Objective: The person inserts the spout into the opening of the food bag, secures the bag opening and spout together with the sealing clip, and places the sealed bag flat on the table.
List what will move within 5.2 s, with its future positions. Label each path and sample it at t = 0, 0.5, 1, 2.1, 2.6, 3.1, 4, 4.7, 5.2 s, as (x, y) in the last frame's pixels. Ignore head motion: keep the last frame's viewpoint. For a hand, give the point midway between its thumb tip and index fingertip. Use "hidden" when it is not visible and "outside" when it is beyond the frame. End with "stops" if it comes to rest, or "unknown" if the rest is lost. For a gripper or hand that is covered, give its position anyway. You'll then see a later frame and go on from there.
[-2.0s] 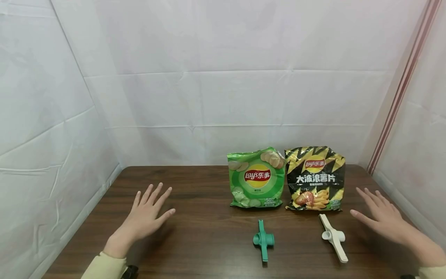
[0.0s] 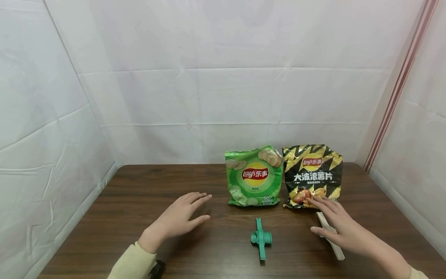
teal hinged sealing clip: (261, 238) (261, 238) (261, 238) (261, 238) (261, 238) (261, 242) (261, 239) (260, 227) (259, 223)
teal capped spout: (266, 237) (266, 237) (266, 237) (266, 237) (266, 237) (266, 239) (266, 236) (265, 224) (262, 219)
left hand: (207, 203) (212, 204) (218, 206) (232, 206) (236, 207) (235, 207) (235, 207) (239, 202) (243, 205)
right hand: (301, 209) (288, 212) (277, 219) (261, 228) (259, 234) (259, 236) (260, 231) (258, 219) (255, 215)

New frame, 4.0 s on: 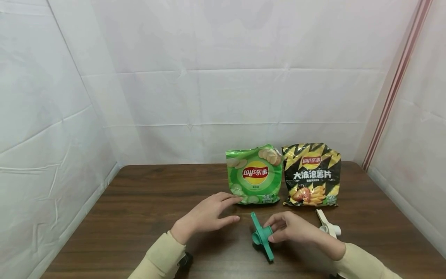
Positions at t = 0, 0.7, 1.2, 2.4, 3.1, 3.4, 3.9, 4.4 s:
teal hinged sealing clip: (262, 236) (261, 224) (259, 221) (258, 211) (255, 211) (255, 212) (253, 216) (253, 221)
teal capped spout: (267, 232) (266, 221) (263, 216) (261, 204) (260, 204) (260, 205) (258, 209) (256, 213)
right hand: (260, 229) (259, 216) (256, 212) (253, 196) (251, 200) (251, 202) (249, 205) (248, 210)

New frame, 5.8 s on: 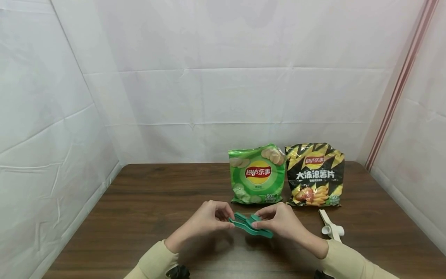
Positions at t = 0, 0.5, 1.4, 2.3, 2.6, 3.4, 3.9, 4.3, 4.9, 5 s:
teal hinged sealing clip: (251, 227) (253, 235) stops
teal capped spout: (254, 219) (253, 220) (265, 217) (268, 212) (270, 210) (273, 205) (275, 202) (275, 197) (281, 187) (282, 184)
left hand: (230, 219) (229, 227) (227, 232) (227, 231) (227, 217) (222, 170) (230, 158) (235, 157) stops
right hand: (247, 217) (247, 217) (260, 210) (263, 205) (265, 203) (268, 199) (270, 196) (271, 192) (276, 181) (278, 179)

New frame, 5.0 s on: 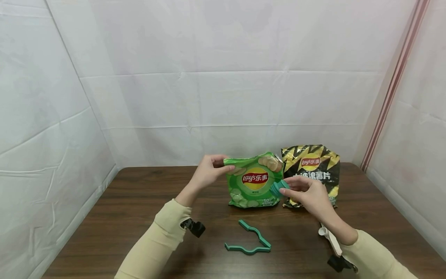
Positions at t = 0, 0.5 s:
teal capped spout: (280, 188) (282, 174)
right hand: (276, 183) (279, 170)

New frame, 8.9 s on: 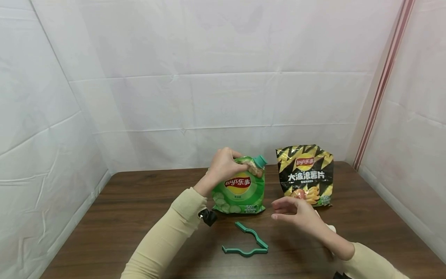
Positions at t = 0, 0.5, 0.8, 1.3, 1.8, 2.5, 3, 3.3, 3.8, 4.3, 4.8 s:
teal hinged sealing clip: (249, 242) (249, 242) (249, 242) (248, 242) (250, 243) (253, 242) (251, 237) (252, 235) (255, 232) (264, 223) (271, 214)
right hand: (266, 206) (258, 222) (254, 231) (250, 239) (252, 244) (260, 242) (260, 238) (261, 237) (265, 234) (273, 228) (280, 220)

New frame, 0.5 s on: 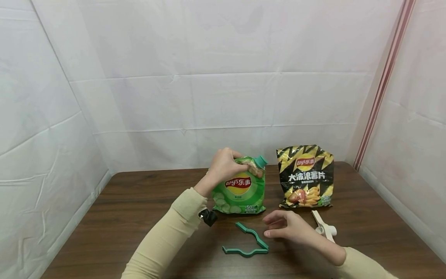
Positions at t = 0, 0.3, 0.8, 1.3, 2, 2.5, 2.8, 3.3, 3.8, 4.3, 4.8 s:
teal hinged sealing clip: (249, 242) (249, 242) (249, 242) (250, 243) (253, 242) (252, 237) (252, 236) (256, 232) (264, 223) (272, 214) (278, 201)
right hand: (259, 222) (254, 232) (250, 240) (253, 244) (260, 242) (261, 238) (262, 237) (265, 234) (274, 228) (281, 221) (286, 210)

